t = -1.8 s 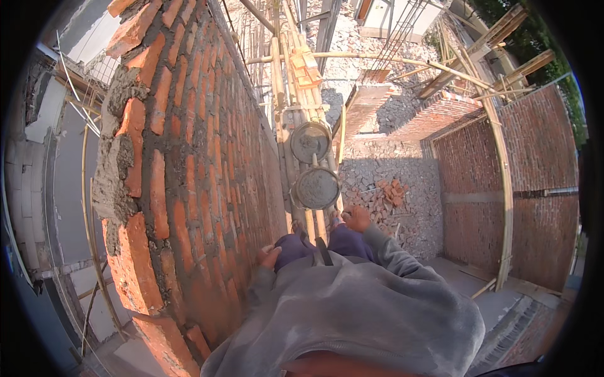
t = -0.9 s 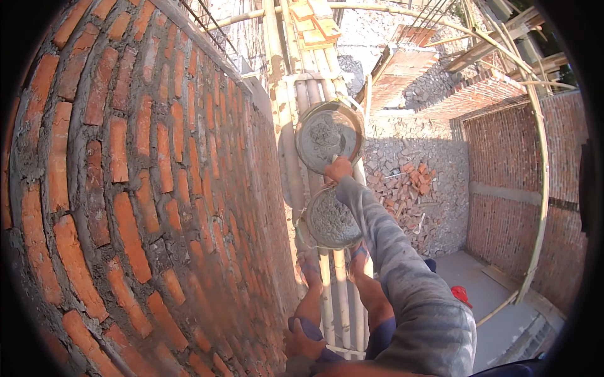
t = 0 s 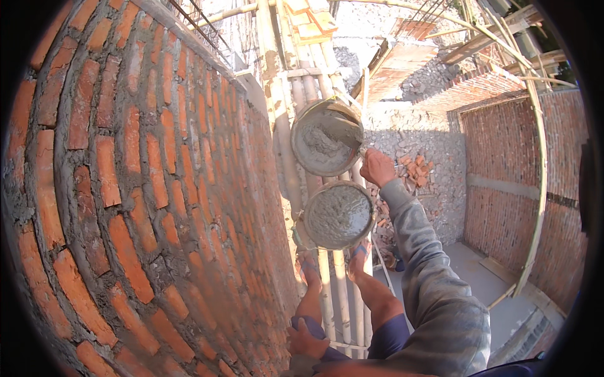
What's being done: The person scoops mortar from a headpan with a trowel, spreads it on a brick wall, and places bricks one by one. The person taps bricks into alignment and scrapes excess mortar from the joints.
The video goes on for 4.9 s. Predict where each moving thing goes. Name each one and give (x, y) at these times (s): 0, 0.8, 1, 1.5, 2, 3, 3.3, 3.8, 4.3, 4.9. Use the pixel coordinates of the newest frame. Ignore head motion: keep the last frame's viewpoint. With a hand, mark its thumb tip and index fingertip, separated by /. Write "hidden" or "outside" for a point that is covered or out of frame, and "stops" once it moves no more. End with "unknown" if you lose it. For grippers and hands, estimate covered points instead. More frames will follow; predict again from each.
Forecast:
steel trowel with wooden handle: (349, 138) (367, 170) (406, 237) hidden hidden hidden hidden hidden (382, 255) (361, 222)
left hand: (327, 340)/(299, 321) (325, 331)/(300, 310) (311, 321)/(292, 311) (280, 324)/(281, 320) (272, 339)/(272, 334) (282, 343)/(283, 338) (280, 348)/(281, 342) (279, 351)/(277, 344) (314, 351)/(287, 328) (324, 354)/(294, 331)
right hand: (361, 161)/(366, 160) (380, 201)/(385, 190) (432, 257)/(439, 243) unknown

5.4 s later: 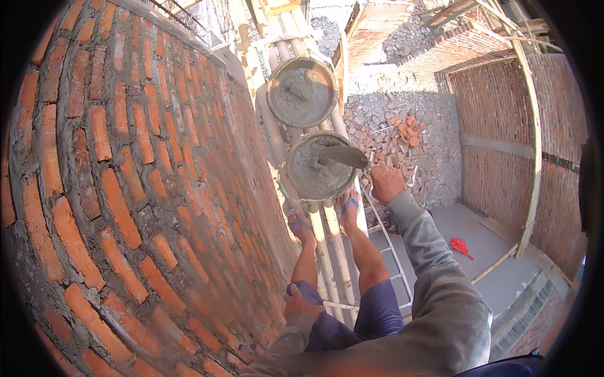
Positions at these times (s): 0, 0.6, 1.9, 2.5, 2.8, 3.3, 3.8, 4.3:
steel trowel with wooden handle: (350, 157) (346, 162) (346, 171) (336, 174) (359, 187) hidden hidden hidden
left hand: (320, 308)/(290, 286) (321, 308)/(291, 285) (315, 317)/(287, 296) (321, 313)/(291, 292) (322, 299)/(290, 282) (297, 302)/(281, 288) (296, 322)/(289, 312) (284, 324)/(277, 314)
right hand: (373, 183)/(373, 180) (364, 189)/(368, 188) (359, 194)/(361, 191) (350, 190)/(356, 189) (387, 207)/(395, 199) unknown

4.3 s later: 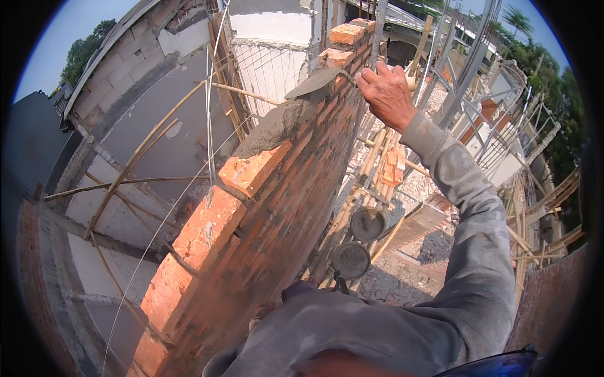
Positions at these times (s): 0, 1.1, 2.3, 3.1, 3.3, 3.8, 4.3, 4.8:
steel trowel with wooden handle: (323, 81) (370, 267) (351, 282) (379, 221) (328, 169) (261, 123) (306, 207) (269, 205)
left hand: (273, 309)/(268, 306) (277, 304)/(273, 296) (302, 318)/(296, 301) (326, 253)/(326, 240) (303, 235)/(306, 208) (275, 220)/(278, 181) (278, 220)/(282, 184) (267, 218)/(275, 185)
right hand: (367, 90)/(362, 78) (376, 286)/(381, 283) (353, 284)/(356, 285) (416, 228)/(423, 229) (388, 163)/(395, 162) (325, 134)/(314, 117) (339, 234)/(329, 227) (311, 226)/(304, 220)

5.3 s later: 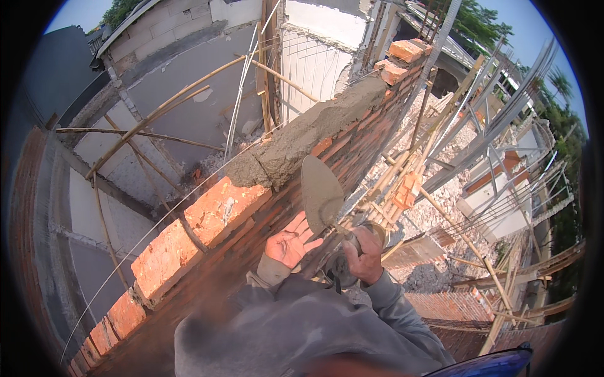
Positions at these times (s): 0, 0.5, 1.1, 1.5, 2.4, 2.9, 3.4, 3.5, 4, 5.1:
steel trowel with wooden handle: (323, 200) (309, 187) (368, 129) (376, 115) (394, 87) (375, 127) (399, 98) (402, 69) (326, 94) (310, 177)
left hand: (292, 235)/(307, 211) (302, 226)/(317, 209) (320, 199)/(331, 174) (327, 212)/(343, 189) (341, 179)/(351, 151) (316, 225)/(328, 205) (330, 227)/(341, 209) (329, 227)/(341, 209) (310, 228)/(321, 207) (325, 234)/(338, 215)
right hand: (344, 244)/(349, 233) (336, 222)/(343, 211) (381, 170)/(385, 164) (425, 149)/(424, 135) (424, 105)/(432, 104) (383, 157)/(376, 160) (428, 142)/(430, 132) (436, 103)/(437, 95) (375, 99)/(369, 90) (370, 161)/(399, 165)

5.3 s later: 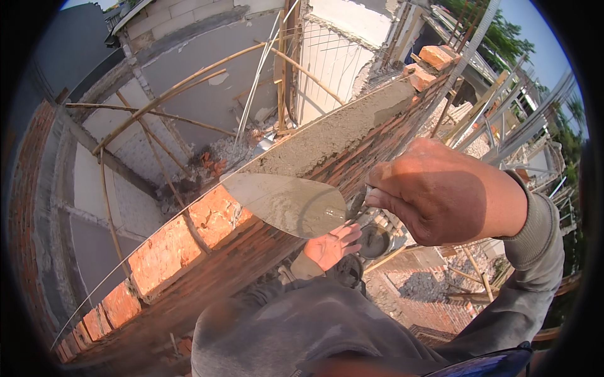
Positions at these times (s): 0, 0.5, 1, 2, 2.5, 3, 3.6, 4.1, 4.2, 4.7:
steel trowel with wooden handle: (302, 206) (386, 120) (413, 153) (406, 226) (348, 300) (361, 308) (378, 319) (377, 300) (383, 298) (377, 305)
left hand: (335, 238)/(351, 218) (338, 263)/(357, 245) (246, 173)/(267, 154) (343, 251)/(322, 240) (456, 268)/(471, 268) (476, 331)/(489, 350) (353, 326)/(353, 329) (365, 302)/(361, 302) stops
right hand: (382, 204)/(400, 200) (464, 158)/(463, 136) (465, 188)/(469, 174) (420, 259)/(421, 258) (345, 312)/(347, 317) (337, 330)/(337, 336) (348, 326)/(355, 335) (297, 356)/(291, 354) (273, 361)/(266, 357) (237, 314)/(230, 313)

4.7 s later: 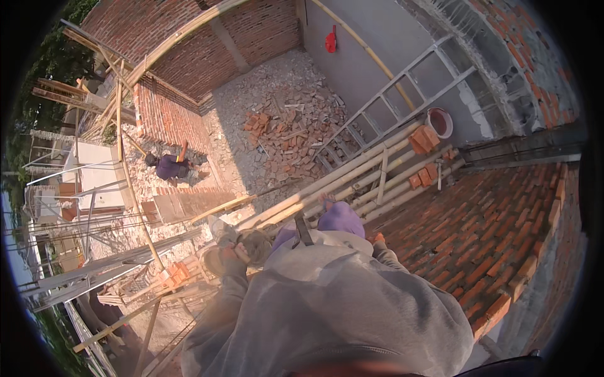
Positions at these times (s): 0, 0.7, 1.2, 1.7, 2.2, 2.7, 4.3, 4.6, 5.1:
steel trowel with wooden handle: (222, 232) (255, 283) (271, 289) (230, 260) (260, 202) (265, 203) (399, 101) (401, 110) (408, 104)
red clay brick: (420, 142) (420, 142) (420, 142) (420, 142) (420, 142) (420, 142) (422, 141) (417, 122) (400, 120)
left hand: (233, 241)/(236, 239) (265, 278)/(268, 275) (283, 285)/(287, 286) (244, 266)/(248, 269) (264, 210)/(265, 210) (269, 210)/(270, 208) (412, 121)/(404, 118) (413, 134)/(404, 130) (408, 126)/(401, 122)
right hand: (365, 237)/(372, 235) (362, 160)/(362, 156) (327, 185)/(329, 186) (375, 221)/(380, 218) (393, 207)/(396, 207) (393, 217)/(396, 216) (423, 146)/(421, 150) (419, 137)/(425, 132) (423, 134)/(426, 126)

